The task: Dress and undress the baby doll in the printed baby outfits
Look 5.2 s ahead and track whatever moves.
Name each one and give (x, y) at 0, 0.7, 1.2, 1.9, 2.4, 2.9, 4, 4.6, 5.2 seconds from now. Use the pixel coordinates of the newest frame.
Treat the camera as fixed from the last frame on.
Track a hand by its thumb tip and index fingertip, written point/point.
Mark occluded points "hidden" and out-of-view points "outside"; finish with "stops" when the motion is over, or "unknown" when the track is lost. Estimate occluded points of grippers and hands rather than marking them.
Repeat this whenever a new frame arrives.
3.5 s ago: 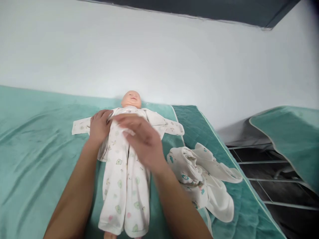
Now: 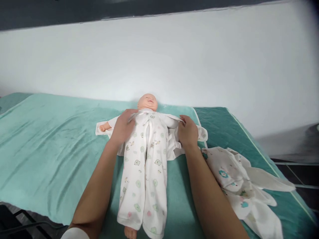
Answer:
baby doll: (147, 126) (144, 123) (138, 120) (131, 119) (134, 124) (140, 127) stops
pastel-print baby pants: (145, 173) (145, 173) (145, 173) (145, 173) (145, 173) (138, 171) (138, 178) (137, 175) (138, 183)
left hand: (132, 121)/(140, 112) (169, 128)/(170, 126) (160, 122)/(165, 120) (152, 118)/(158, 115) (160, 123)/(164, 118) (133, 121)/(131, 114) (138, 125)/(133, 127) (132, 125)/(129, 125) (128, 153)/(125, 151)
right hand: (181, 122)/(179, 116) (178, 122)/(178, 122) (183, 119)/(183, 121) (188, 118)/(189, 115) (183, 117)/(180, 112) (148, 126)/(148, 117) (138, 136)/(148, 133) (150, 145)/(163, 152) (158, 145)/(161, 151)

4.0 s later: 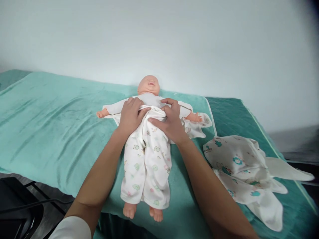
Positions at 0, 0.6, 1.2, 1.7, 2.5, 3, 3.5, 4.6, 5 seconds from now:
pastel-print baby pants: (147, 159) (147, 158) (146, 167) (145, 170) (149, 158) (148, 165) (149, 171) (150, 169) (152, 182)
left hand: (149, 108)/(143, 110) (141, 107)/(138, 107) (137, 135)/(134, 133) (135, 130)/(131, 123) (140, 129)/(135, 133) (141, 143)/(136, 140) (139, 158)/(134, 157) (149, 174)/(142, 151) (139, 181)/(137, 164)
right hand: (149, 119)/(159, 116) (161, 129)/(174, 136) (169, 129)/(171, 135) (152, 161)/(157, 155) (163, 134)/(165, 137) (163, 154)/(169, 161) (163, 158)/(163, 159) (151, 182)/(158, 168) (156, 185)/(163, 176)

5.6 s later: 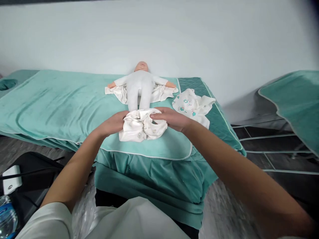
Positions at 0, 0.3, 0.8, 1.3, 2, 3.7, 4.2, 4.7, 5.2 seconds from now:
baby doll: (140, 83) (140, 83) (140, 83) (140, 83) (140, 83) (104, 52) (82, 84) (79, 85) (79, 85)
pastel-print baby shirt: (158, 93) (158, 93) (158, 93) (158, 93) (158, 93) (158, 93) (158, 93) (158, 93) (142, 92)
pastel-print baby pants: (143, 125) (153, 116) (179, 103) (164, 112) (127, 110) (111, 110) (111, 110) (111, 110) (128, 102)
left hand: (136, 124)/(135, 122) (134, 105)/(136, 97) (168, 77)/(162, 64) (148, 81)/(134, 87) (130, 108)/(125, 103) (100, 53)/(107, 61) (75, 85)/(81, 91) (75, 87)/(73, 87) (129, 99)/(129, 95)
right hand: (149, 116)/(146, 118) (166, 88)/(166, 88) (173, 57)/(183, 44) unknown

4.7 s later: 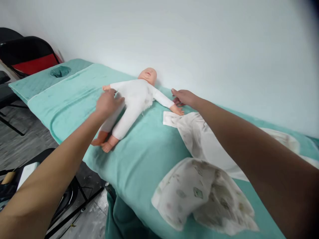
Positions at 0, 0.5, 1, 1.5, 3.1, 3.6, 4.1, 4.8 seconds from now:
pastel-print baby shirt: (217, 146) (278, 172) hidden outside (50, 207) stops
pastel-print baby pants: (202, 196) (267, 220) hidden hidden (50, 198) stops
teal-print baby shirt: outside outside outside outside outside outside outside (294, 172)
left hand: (127, 99)/(123, 97) (240, 181)/(238, 167) unknown
right hand: (174, 94)/(177, 103) (252, 144)/(239, 140) unknown

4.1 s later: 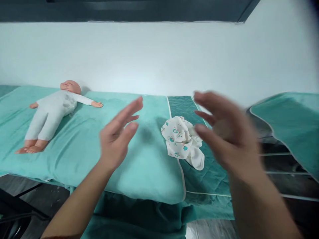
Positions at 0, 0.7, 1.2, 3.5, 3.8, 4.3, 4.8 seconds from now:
teal-print baby shirt: (179, 138) (137, 117) (140, 119) (143, 127) (141, 127) (130, 133) (135, 126)
teal-print baby pants: (192, 149) (148, 123) (150, 124) (193, 143) (192, 143) (192, 157) (192, 157)
left hand: (138, 126)/(136, 105) (132, 119)/(137, 115) (135, 119)/(132, 113) (133, 121)/(132, 118) (129, 124)/(128, 120) (143, 104)/(140, 109) (91, 103)/(100, 98)
right hand: (183, 123)/(190, 102) (138, 120)/(135, 115) (139, 125)/(145, 114) (188, 134)/(186, 132) (187, 137)/(187, 126) (142, 107)/(137, 104) (159, 102)/(154, 106)

